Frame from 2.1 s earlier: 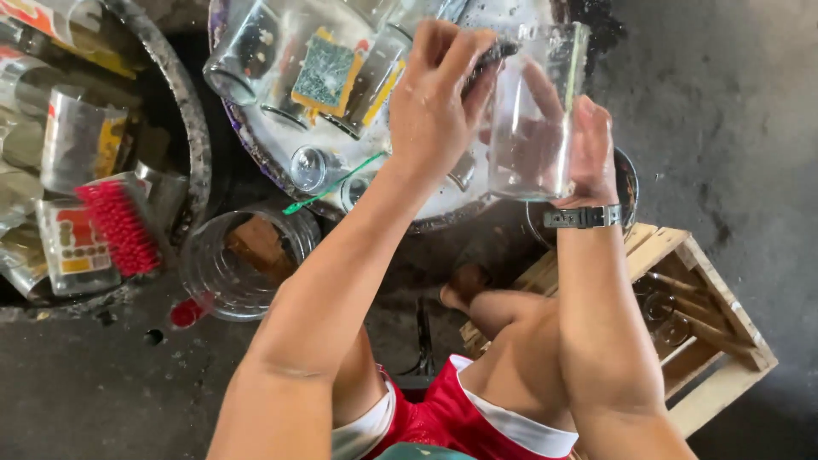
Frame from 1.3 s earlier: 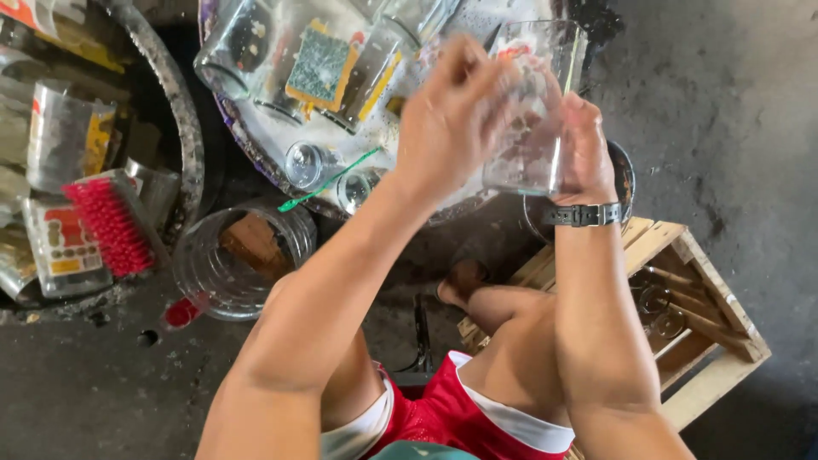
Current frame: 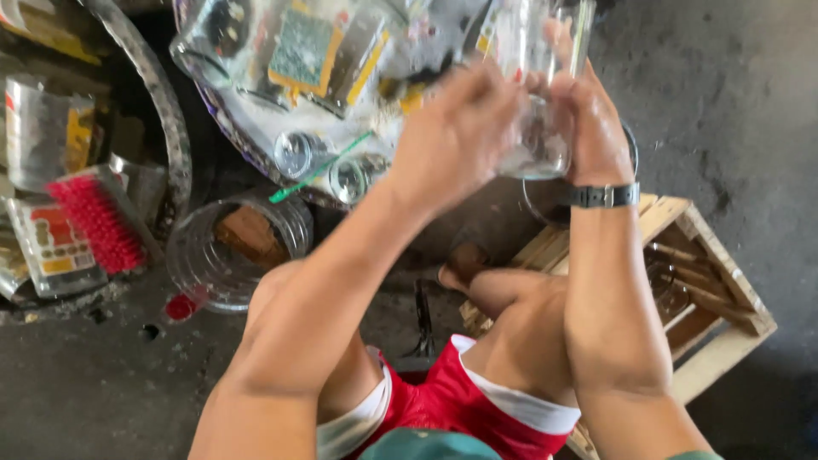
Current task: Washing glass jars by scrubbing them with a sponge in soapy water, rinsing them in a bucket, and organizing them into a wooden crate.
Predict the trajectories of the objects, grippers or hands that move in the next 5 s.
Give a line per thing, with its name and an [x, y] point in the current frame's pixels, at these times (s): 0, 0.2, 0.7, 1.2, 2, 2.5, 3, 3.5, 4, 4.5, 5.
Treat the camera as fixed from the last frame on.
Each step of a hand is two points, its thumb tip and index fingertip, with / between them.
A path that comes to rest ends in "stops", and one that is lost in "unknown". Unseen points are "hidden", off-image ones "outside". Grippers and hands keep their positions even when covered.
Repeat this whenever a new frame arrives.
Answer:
clear glass jar: [539, 87] [549, 82] [557, 89] [544, 83] [548, 79] [542, 58] [525, 87] [512, 94] [526, 89] stops
steel wool scourer: hidden hidden hidden hidden hidden hidden hidden [479, 25] [495, 55] [516, 65] [491, 53]
left hand: [512, 103]/[513, 98] [503, 118]/[520, 101] [518, 99]/[508, 113] [517, 112]/[521, 98] [505, 98]/[502, 89] [535, 133]/[544, 128] [526, 108]/[520, 73] [500, 46]/[499, 12] [505, 86]/[508, 48] [503, 77]/[517, 53] [510, 94]/[512, 73]
right hand: [566, 86]/[544, 27] [578, 70]/[545, 30] [598, 79]/[544, 34] [592, 65]/[536, 49] [566, 90]/[542, 77] [557, 88]/[528, 37] [530, 151]/[539, 77] [549, 101]/[501, 89] [543, 97]/[531, 31] [543, 96]/[506, 42] [545, 92]/[521, 31]

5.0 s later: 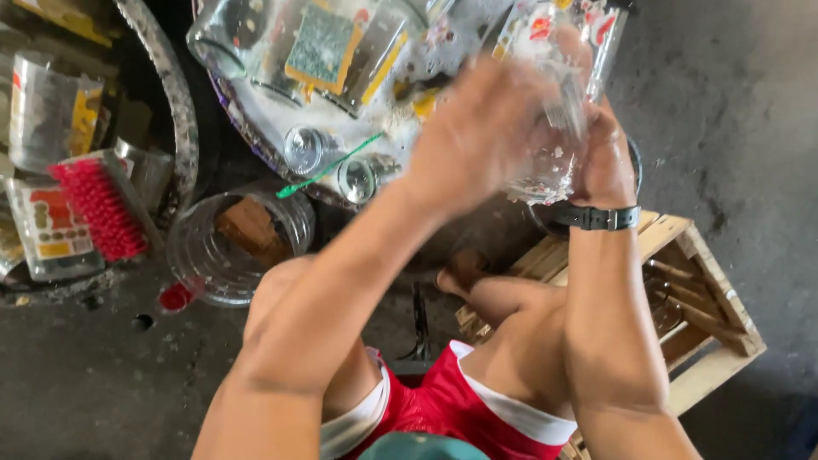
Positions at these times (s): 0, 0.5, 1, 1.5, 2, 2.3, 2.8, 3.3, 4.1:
clear glass jar: [560, 102] [536, 116] [540, 108] [544, 101] [579, 103] [558, 102] [567, 69] [603, 87] [601, 102]
steel wool scourer: [526, 63] [502, 49] [555, 144] [526, 33] [558, 108] [539, 90] [576, 122] hidden hidden
left hand: [541, 105]/[547, 85] [519, 65]/[509, 29] [538, 134]/[542, 102] [547, 61]/[538, 24] [551, 113]/[541, 77] [544, 95]/[535, 53] [573, 139]/[575, 106] [526, 93]/[547, 91] [476, 91]/[482, 85]
right hand: [578, 106]/[553, 42] [571, 113]/[524, 46] [580, 90]/[547, 51] [586, 93]/[545, 87] [625, 105]/[573, 116] [608, 102]/[544, 79] [628, 63]/[546, 23] [663, 72]/[583, 49] [613, 96]/[626, 83]

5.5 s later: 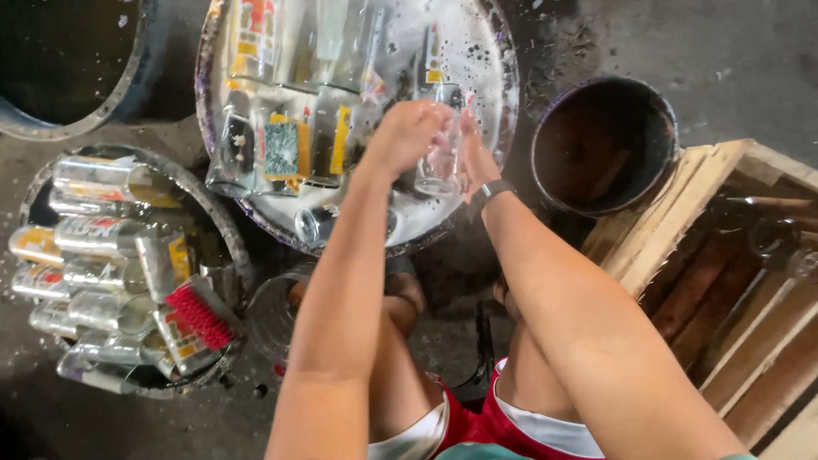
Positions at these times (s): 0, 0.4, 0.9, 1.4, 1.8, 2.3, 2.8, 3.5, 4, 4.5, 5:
clear glass jar: [441, 141] [461, 142] [436, 133] [356, 81] [415, 86] [461, 84] [477, 94] [418, 139] [438, 136] [473, 116] [451, 107]
left hand: [442, 112]/[450, 125] [409, 139]/[412, 139] [439, 139]/[420, 114] [368, 89]/[329, 91] [413, 118]/[392, 87] [398, 148]/[392, 139] [404, 99]/[414, 123] [405, 91]/[393, 92] [329, 80]/[347, 103] [399, 117]/[417, 127] [445, 127]/[426, 95]
right hand: [471, 120]/[457, 135] [497, 111]/[462, 124] [475, 123]/[451, 137] [405, 156]/[408, 120] [425, 88]/[415, 112] [485, 58]/[469, 65] [459, 92]/[481, 87] [433, 122]/[408, 123] [454, 114]/[420, 120] [494, 95]/[470, 109] [479, 96]/[444, 106]

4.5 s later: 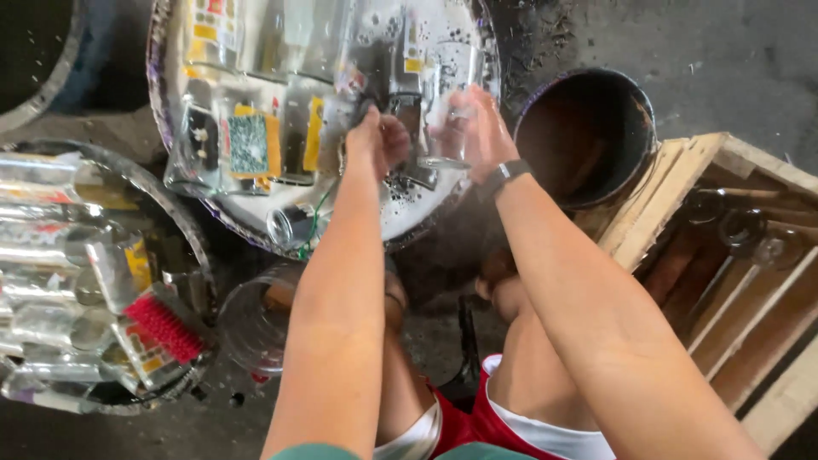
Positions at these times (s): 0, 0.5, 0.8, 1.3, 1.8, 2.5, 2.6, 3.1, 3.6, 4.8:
clear glass jar: [450, 105] [427, 96] [415, 85] [421, 93] [449, 101] [388, 94] [381, 90] [357, 57] [391, 106] [427, 62]
green-handled bottle brush: [312, 213] [312, 213] [312, 213] [312, 213] [312, 213] [312, 213] [312, 213] [312, 213] hidden [312, 168]
left hand: [371, 105]/[391, 116] [421, 118]/[399, 83] [400, 65]/[374, 30] [364, 104]/[380, 118] [372, 68]/[389, 92] [392, 102]/[363, 85] [370, 92]/[358, 80] [400, 118]/[314, 58] [314, 167]/[317, 156] [271, 194]/[272, 200]
right hand: [472, 82]/[447, 97] [457, 84]/[419, 94] [438, 79]/[415, 68] [435, 73]/[429, 69] [451, 80]/[461, 83] [420, 78]/[387, 80] [400, 85]/[384, 81] [360, 102]/[327, 95] [405, 51]/[367, 30] [506, 7]/[427, 1]

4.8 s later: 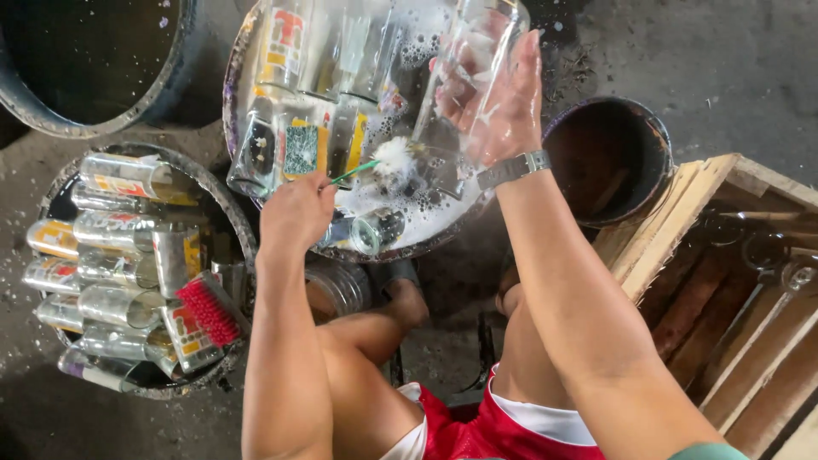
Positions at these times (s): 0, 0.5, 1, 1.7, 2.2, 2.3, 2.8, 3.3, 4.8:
clear glass jar: [470, 77] [462, 97] [461, 94] [427, 112] [429, 129] [435, 104] [441, 104] [432, 110] [475, 87]
yellow and green sponge: [304, 149] [304, 149] [304, 149] [404, 60] [425, 58] [434, 124] [447, 162] [439, 156] [316, 134]
green-handled bottle brush: [364, 167] [302, 164] [344, 188] hidden hidden hidden hidden hidden [337, 199]
left hand: [329, 187]/[327, 194] [262, 232]/[265, 229] [307, 188]/[301, 194] [397, 99]/[387, 68] [400, 93]/[407, 71] [405, 142]/[418, 127] [423, 178]/[436, 154] [410, 168]/[419, 154] [315, 144]/[314, 134]
right hand: [536, 32]/[473, 32] [519, 45]/[447, 68] [514, 52]/[463, 76] [437, 71]/[413, 67] [449, 73]/[452, 71] [465, 67]/[454, 66] [468, 61]/[446, 72] [457, 70]/[422, 82] [502, 51]/[478, 51]

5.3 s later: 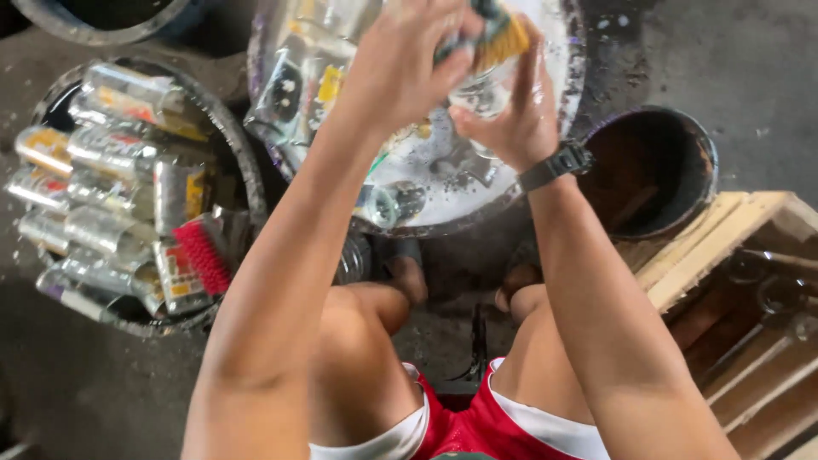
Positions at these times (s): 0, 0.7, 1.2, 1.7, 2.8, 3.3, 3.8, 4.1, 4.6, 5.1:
clear glass jar: [492, 83] [553, 66] [542, 70] [536, 67] [546, 42] [542, 46] [554, 50] [561, 48] [560, 40] [553, 32]
yellow and green sponge: [486, 36] [335, 83] stops
green-handled bottle brush: [380, 160] [378, 158] [379, 148] [409, 157] [489, 88] [487, 81] [505, 86] [517, 83] [515, 81] [524, 82]
left hand: [467, 53]/[478, 39] [354, 182]/[346, 172] [341, 168]/[345, 169] [348, 208]/[355, 185] [422, 150]/[424, 143] [431, 143]/[430, 141] [448, 146]/[440, 160] [458, 149]/[472, 174] [459, 155]/[472, 180] [478, 163]/[486, 154]
right hand: [461, 102]/[514, 23] [630, 32]/[580, 22] [613, 37]/[554, 32] [604, 33]/[557, 32] [624, 10]/outside [627, 13]/[592, 6] [645, 26]/[609, 9] [656, 8]/outside outside outside

